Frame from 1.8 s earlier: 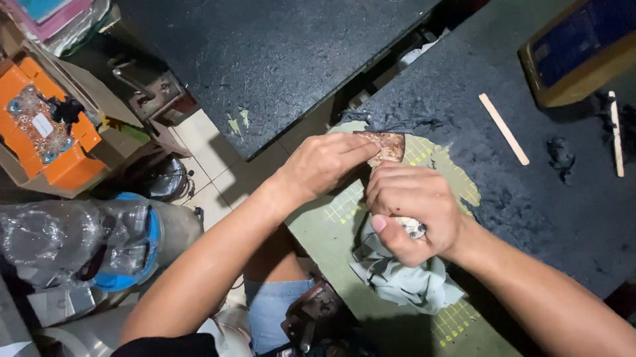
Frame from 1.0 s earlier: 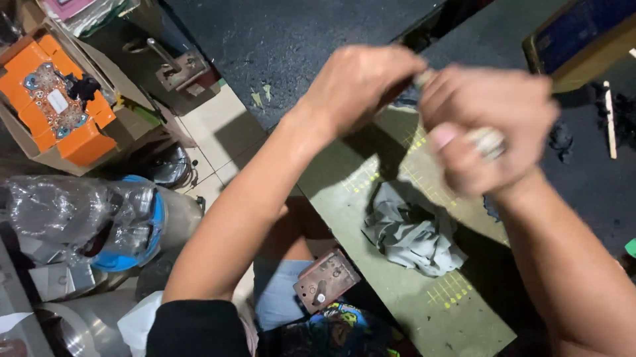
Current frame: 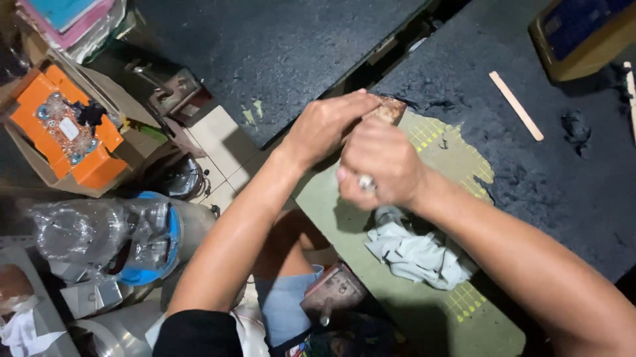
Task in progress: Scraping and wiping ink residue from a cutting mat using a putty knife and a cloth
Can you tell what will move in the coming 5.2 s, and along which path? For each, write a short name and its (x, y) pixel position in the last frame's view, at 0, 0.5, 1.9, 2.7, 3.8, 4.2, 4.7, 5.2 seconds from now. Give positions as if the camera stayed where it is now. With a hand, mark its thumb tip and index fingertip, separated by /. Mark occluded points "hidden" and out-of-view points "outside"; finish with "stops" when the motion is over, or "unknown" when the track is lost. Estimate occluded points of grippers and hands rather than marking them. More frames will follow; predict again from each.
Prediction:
rusty putty knife: (379, 139) (411, 176) (613, 131) (504, 187) (509, 185) (541, 182) (514, 156) (507, 131)
left hand: (365, 114)/(376, 101) (393, 140)/(410, 130) (403, 121)/(383, 83) (367, 107)/(359, 112) (464, 118)/(503, 90) (421, 115)/(418, 109) (423, 116)/(417, 115) (417, 111)/(415, 113)
right hand: (343, 157)/(354, 168) (383, 208)/(398, 211) outside (540, 219)/(552, 184) (542, 215)/(560, 181) (581, 216)/(593, 179) (535, 178)/(534, 145) (514, 146)/(532, 138)

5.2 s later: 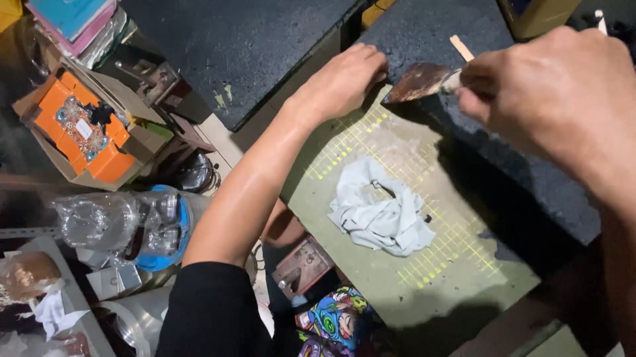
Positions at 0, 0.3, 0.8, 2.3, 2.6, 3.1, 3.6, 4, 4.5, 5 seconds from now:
rusty putty knife: (452, 82) (437, 73) (420, 53) (401, 108) (394, 93) (383, 100) (385, 88) (411, 65) (402, 59) (445, 52)
clump of black ink residue: hidden hidden (347, 76) (354, 72) (351, 72) (350, 70) (346, 67) (342, 61) (341, 63) hidden
left hand: (377, 75)/(377, 78) (370, 70)/(372, 71) (349, 63)/(350, 63) (350, 70)/(344, 76) (349, 69)/(345, 75) (346, 65)/(346, 67) (344, 63)/(342, 69) (342, 61)/(342, 53) (345, 63)/(343, 63) (333, 61)/(342, 37)
right hand: (457, 96)/(480, 87) (442, 85)/(464, 92) (433, 61)/(438, 42) (399, 117)/(441, 118) (392, 104)/(438, 120) (390, 104)/(428, 116) (392, 92)/(431, 111) (414, 77)/(440, 67) (412, 64)/(425, 56) (476, 56)/(478, 34)

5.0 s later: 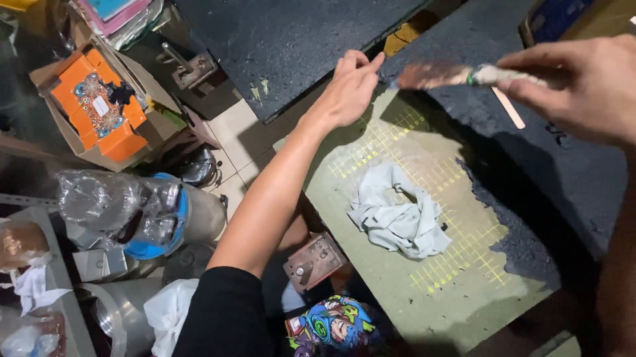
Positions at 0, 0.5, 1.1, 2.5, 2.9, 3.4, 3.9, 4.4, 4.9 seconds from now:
rusty putty knife: (475, 76) (477, 78) (444, 109) (380, 112) (382, 101) (377, 100) (382, 107) (380, 126) (373, 106)
left hand: (372, 70)/(380, 51) (386, 85)/(392, 70) (374, 81)/(380, 79) (367, 78)/(373, 82) (375, 82)/(375, 85) (372, 78)/(378, 81) (378, 79)/(380, 81) (376, 78)/(383, 62) (359, 83)/(356, 84)
right hand: (503, 83)/(507, 65) (495, 85)/(501, 69) (457, 137)/(456, 101) (402, 149)/(387, 105) (386, 124)/(398, 123) (386, 115)/(400, 127) (391, 119)/(400, 122) (386, 147)/(399, 138) (380, 117)/(395, 131)

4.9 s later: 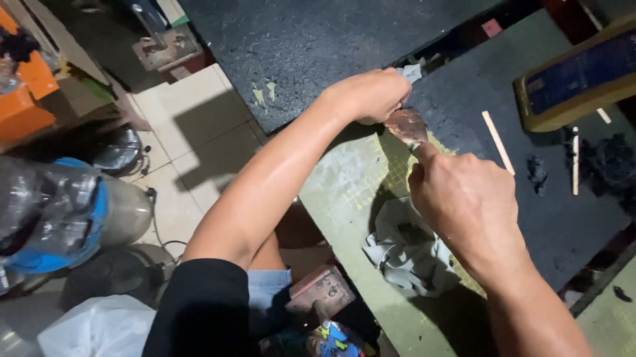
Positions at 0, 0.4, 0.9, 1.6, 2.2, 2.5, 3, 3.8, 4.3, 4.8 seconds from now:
rusty putty knife: (417, 145) (426, 132) (457, 142) (429, 160) (415, 143) (428, 124) (450, 129) (429, 169) (428, 200) (430, 198)
clump of black ink residue: hidden hidden hidden (405, 95) (405, 91) hidden hidden (412, 63) (469, 181) (635, 189)
left hand: (378, 105)/(381, 109) (377, 99)/(382, 103) (398, 92)/(392, 104) (401, 95)/(404, 103) (401, 91)/(401, 99) (406, 88)/(406, 96) (409, 75)/(406, 87) (414, 52)/(425, 51) (469, 172)/(493, 154) (602, 137)/(559, 73)
right hand: (427, 159)/(437, 175) (441, 153)/(438, 152) (463, 153)/(459, 141) (432, 178)/(432, 183) (426, 156)/(428, 173) (437, 137)/(439, 141) (458, 139)/(456, 125) (457, 197)/(458, 173) (460, 206)/(464, 186) (623, 187)/(635, 172)

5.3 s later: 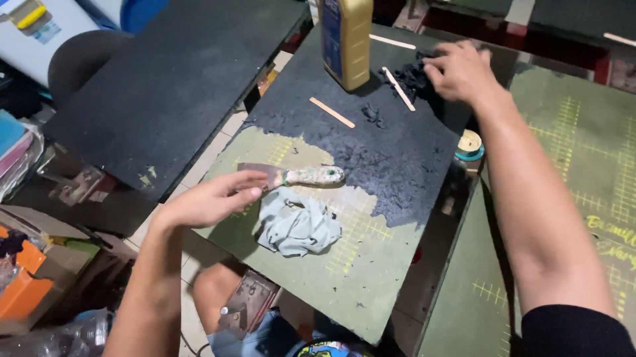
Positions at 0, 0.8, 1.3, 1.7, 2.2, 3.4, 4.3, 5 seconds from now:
rusty putty knife: (288, 177) (288, 177) (288, 177) (288, 177) (286, 175) (306, 188) (306, 121) (296, 65)
left hand: (258, 191)/(269, 175) (180, 179)/(210, 128) (106, 283)/(144, 167) (166, 208)/(172, 140) (254, 208)/(244, 178) (272, 181)/(268, 181) (268, 145)/(265, 121) (242, 127)/(240, 115)
right hand: (428, 59)/(425, 57) (425, 31)/(427, 42) (222, 225)/(210, 226) (257, 227)/(247, 219) (251, 185)/(253, 163) (341, 215)/(330, 192) (299, 72)/(302, 90) (299, 9)/(304, 27)

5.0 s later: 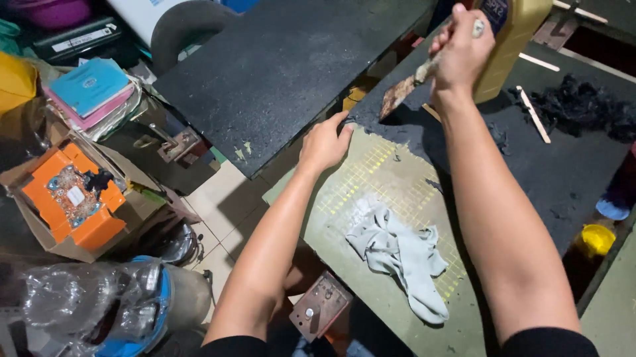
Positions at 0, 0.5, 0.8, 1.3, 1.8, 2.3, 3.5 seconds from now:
rusty putty knife: (427, 69) (419, 92) (413, 97) (417, 100) (384, 159) (328, 172) (322, 151)
left hand: (350, 124)/(347, 111) (349, 117)/(348, 117) (340, 119)/(350, 118) (346, 119)/(346, 123) (346, 117)/(346, 122) (335, 98)/(351, 120) (336, 94)/(335, 130)
right hand: (460, 9)/(458, 30) (466, 34)/(467, 53) (463, 45)/(462, 60) (450, 74)/(460, 68) (417, 169)/(409, 141) (367, 165)/(383, 180) (355, 143)/(358, 143)

